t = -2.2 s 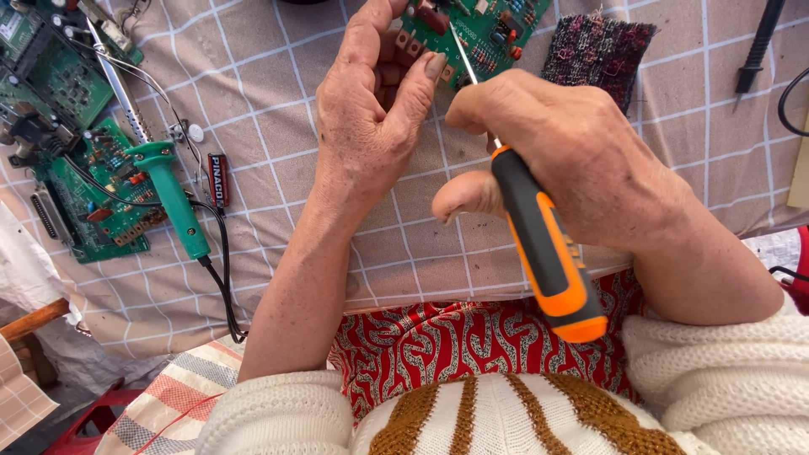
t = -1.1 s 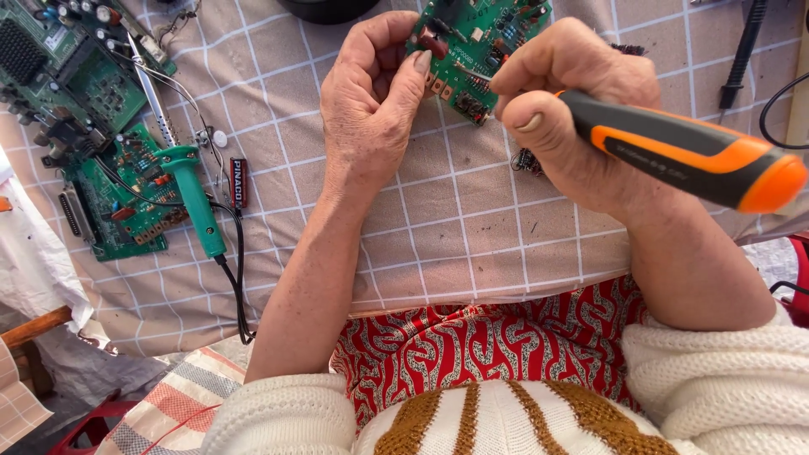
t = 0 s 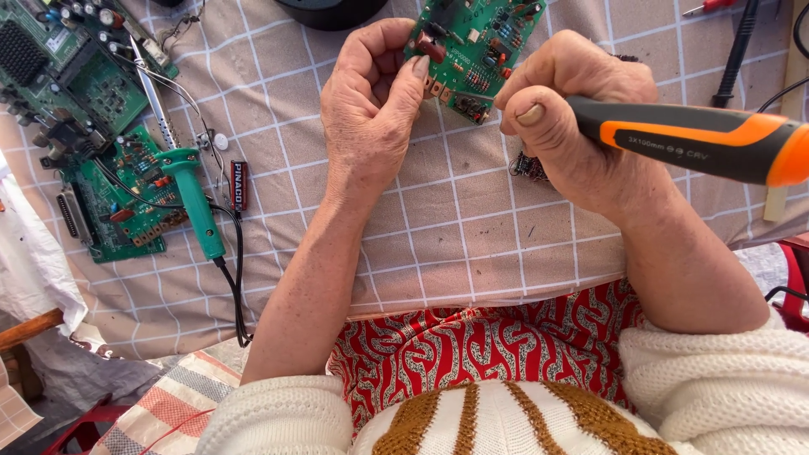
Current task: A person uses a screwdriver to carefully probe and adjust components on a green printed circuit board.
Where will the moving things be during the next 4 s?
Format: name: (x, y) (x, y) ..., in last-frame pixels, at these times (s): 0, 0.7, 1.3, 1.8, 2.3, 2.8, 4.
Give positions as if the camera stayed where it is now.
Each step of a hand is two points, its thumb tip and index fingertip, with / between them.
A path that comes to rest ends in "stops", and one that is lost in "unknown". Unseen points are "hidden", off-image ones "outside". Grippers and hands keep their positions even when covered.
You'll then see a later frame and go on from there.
orange and black screwdriver: (645, 130) (634, 154) (640, 149) (634, 151) (636, 155) (640, 147) (657, 112)
right hand: (523, 94)/(510, 107) (488, 117)/(497, 126) (510, 117)/(506, 118) (506, 117)/(503, 118) (501, 120)/(508, 121) (506, 112)/(513, 116) (528, 66)/(538, 94)

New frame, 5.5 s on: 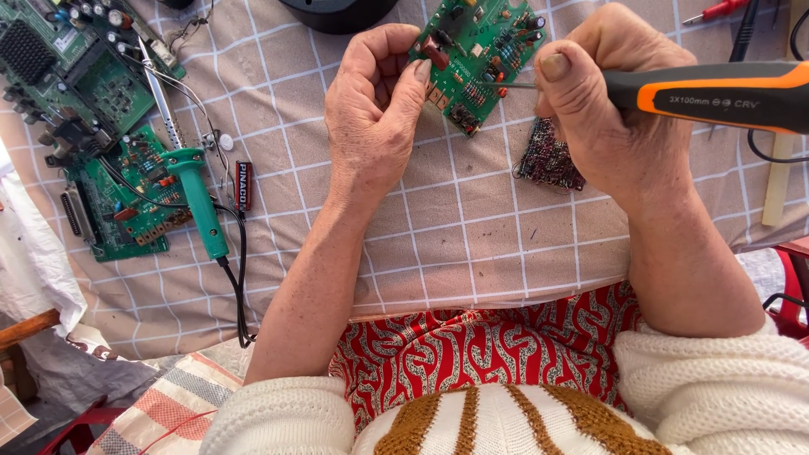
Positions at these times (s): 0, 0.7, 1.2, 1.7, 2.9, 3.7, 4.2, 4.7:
orange and black screwdriver: (670, 94) (663, 103) (662, 103) (670, 97) (667, 92) (657, 134) (655, 139) (645, 151)
right hand: (554, 51)/(558, 84) (542, 59)/(549, 94) (539, 61)/(550, 96) (545, 59)/(552, 97) (549, 48)/(562, 87) (534, 79)/(545, 85) (531, 82)/(552, 90) (515, 100)/(541, 101)

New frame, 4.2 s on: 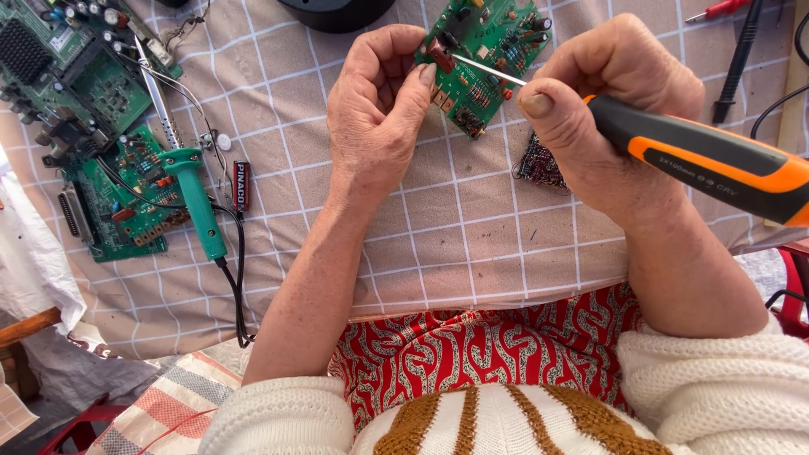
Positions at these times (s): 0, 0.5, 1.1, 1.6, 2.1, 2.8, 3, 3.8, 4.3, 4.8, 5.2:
orange and black screwdriver: (657, 140) (646, 153) (641, 152) (624, 162) (599, 183) (597, 182) (600, 183) (579, 187) (554, 215) (586, 198) (643, 150)
small green circuit board with yellow component: (483, 61) (483, 62) (483, 63) (487, 65) (497, 63) (493, 60) (505, 57) (497, 63) (507, 71) (515, 60) (514, 56)
left hand: (430, 68)/(421, 39) (435, 72)/(416, 36) (434, 76)/(423, 36) (438, 82)/(426, 36) (451, 97)/(443, 45) (446, 87)/(440, 44) (442, 80)/(435, 38) (448, 86)/(442, 41) (458, 116)/(467, 60) (455, 109)/(460, 46) (453, 100)/(451, 37)
right hand: (531, 81)/(552, 90) (514, 99)/(541, 101) (510, 96)/(539, 103) (498, 111)/(532, 109) (481, 134)/(519, 124) (481, 130)/(515, 121) (484, 127)/(520, 120) (472, 140)/(507, 121) (467, 167)/(489, 135) (481, 144)/(503, 129) (515, 88)/(542, 89)

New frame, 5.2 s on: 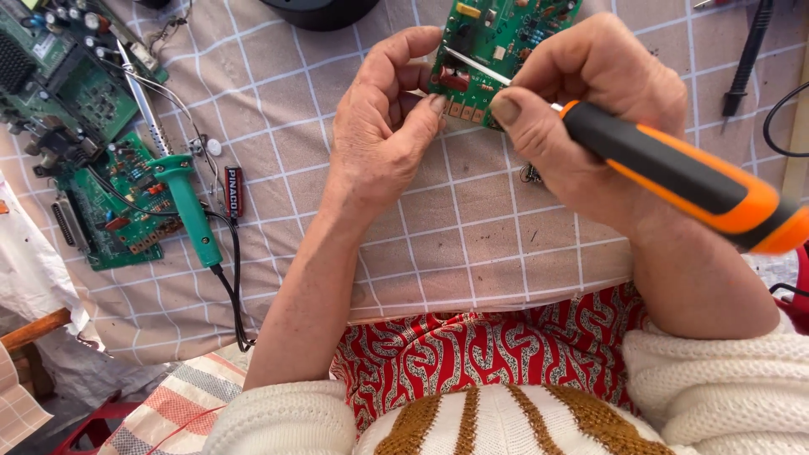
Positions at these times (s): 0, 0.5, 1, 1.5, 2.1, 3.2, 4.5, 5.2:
orange and black screwdriver: (638, 155) (657, 128) (678, 110) (678, 112) (673, 113) (693, 80) (607, 140) (578, 158)
small green circuit board with yellow component: (503, 54) (501, 60) (497, 62) (489, 61) stops
left hand: (442, 102)/(437, 36) (440, 97)/(436, 44) (435, 96)/(430, 44) (427, 95)/(427, 42) (429, 94)/(429, 49) (422, 92)/(427, 47) (437, 103)/(438, 88) (443, 110)/(437, 73)
right hand: (502, 91)/(531, 92) (527, 63)/(558, 91) (551, 47)/(574, 83) (552, 48)/(572, 77) (540, 55)/(576, 89) (596, 31)/(588, 74) (479, 106)/(522, 106) (460, 129)/(502, 117)

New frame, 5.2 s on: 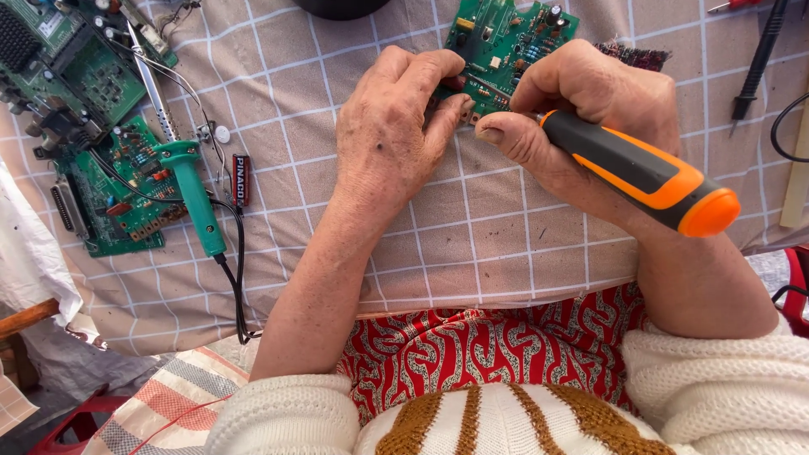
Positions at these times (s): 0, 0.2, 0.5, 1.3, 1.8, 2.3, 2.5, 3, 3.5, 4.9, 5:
orange and black screwdriver: (600, 152) (614, 149) (658, 125) (688, 74) (628, 122) (638, 110) (591, 131) (561, 164) (537, 175) (530, 184) (530, 184)
left hand: (461, 102)/(457, 64) (458, 104)/(457, 67) (470, 111)/(462, 74) (484, 130)/(477, 86) (483, 129)/(479, 87) (482, 131)/(478, 88) (485, 134)/(478, 90) (493, 137)/(485, 89) (467, 156)/(484, 104) stops
right hand: (482, 119)/(524, 109) (493, 120)/(534, 110) (541, 94)/(566, 97) (597, 20)/(587, 58) (514, 75)/(534, 64) (515, 64)/(531, 64) (487, 95)/(517, 79) (472, 135)/(495, 98) (470, 150)/(470, 108) (474, 160)/(486, 127) (473, 160)/(485, 126)

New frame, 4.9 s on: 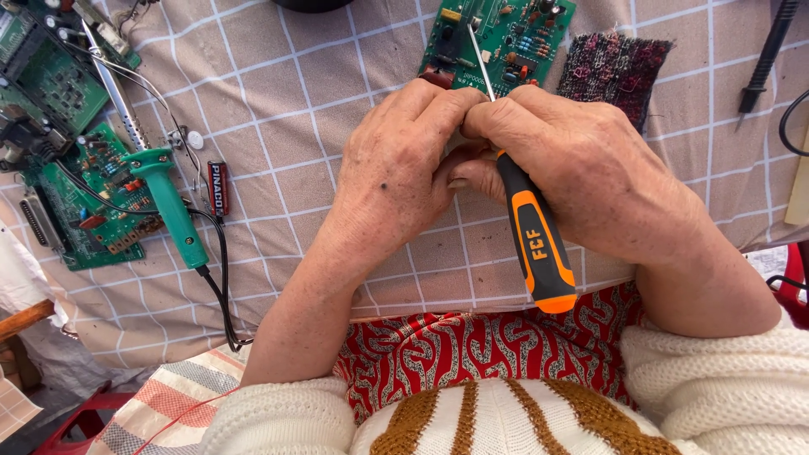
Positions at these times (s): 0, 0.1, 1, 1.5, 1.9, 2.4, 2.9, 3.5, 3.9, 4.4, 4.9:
orange and black screwdriver: (522, 196) (522, 196) (534, 183) (575, 160) (550, 167) (523, 174) (559, 172) (525, 185) (520, 186) (517, 185) (529, 224)
left hand: (461, 159)/(478, 108) (460, 157)/(477, 107) (475, 129)/(465, 112) (488, 130)/(467, 111) (483, 138)/(466, 108) (472, 147)/(467, 112) (481, 137)/(468, 108) (471, 137)/(466, 113) (486, 151)/(470, 114) (475, 154)/(471, 115) (459, 161)/(467, 124)
right hand: (462, 171)/(474, 135) (461, 170)/(473, 134) (454, 169)/(469, 120) (474, 145)/(496, 84) (457, 149)/(482, 101) (456, 160)/(467, 112) (464, 169)/(473, 112) (459, 170)/(464, 123) (461, 166)/(463, 123) (457, 173)/(465, 127) (466, 183)/(471, 178)

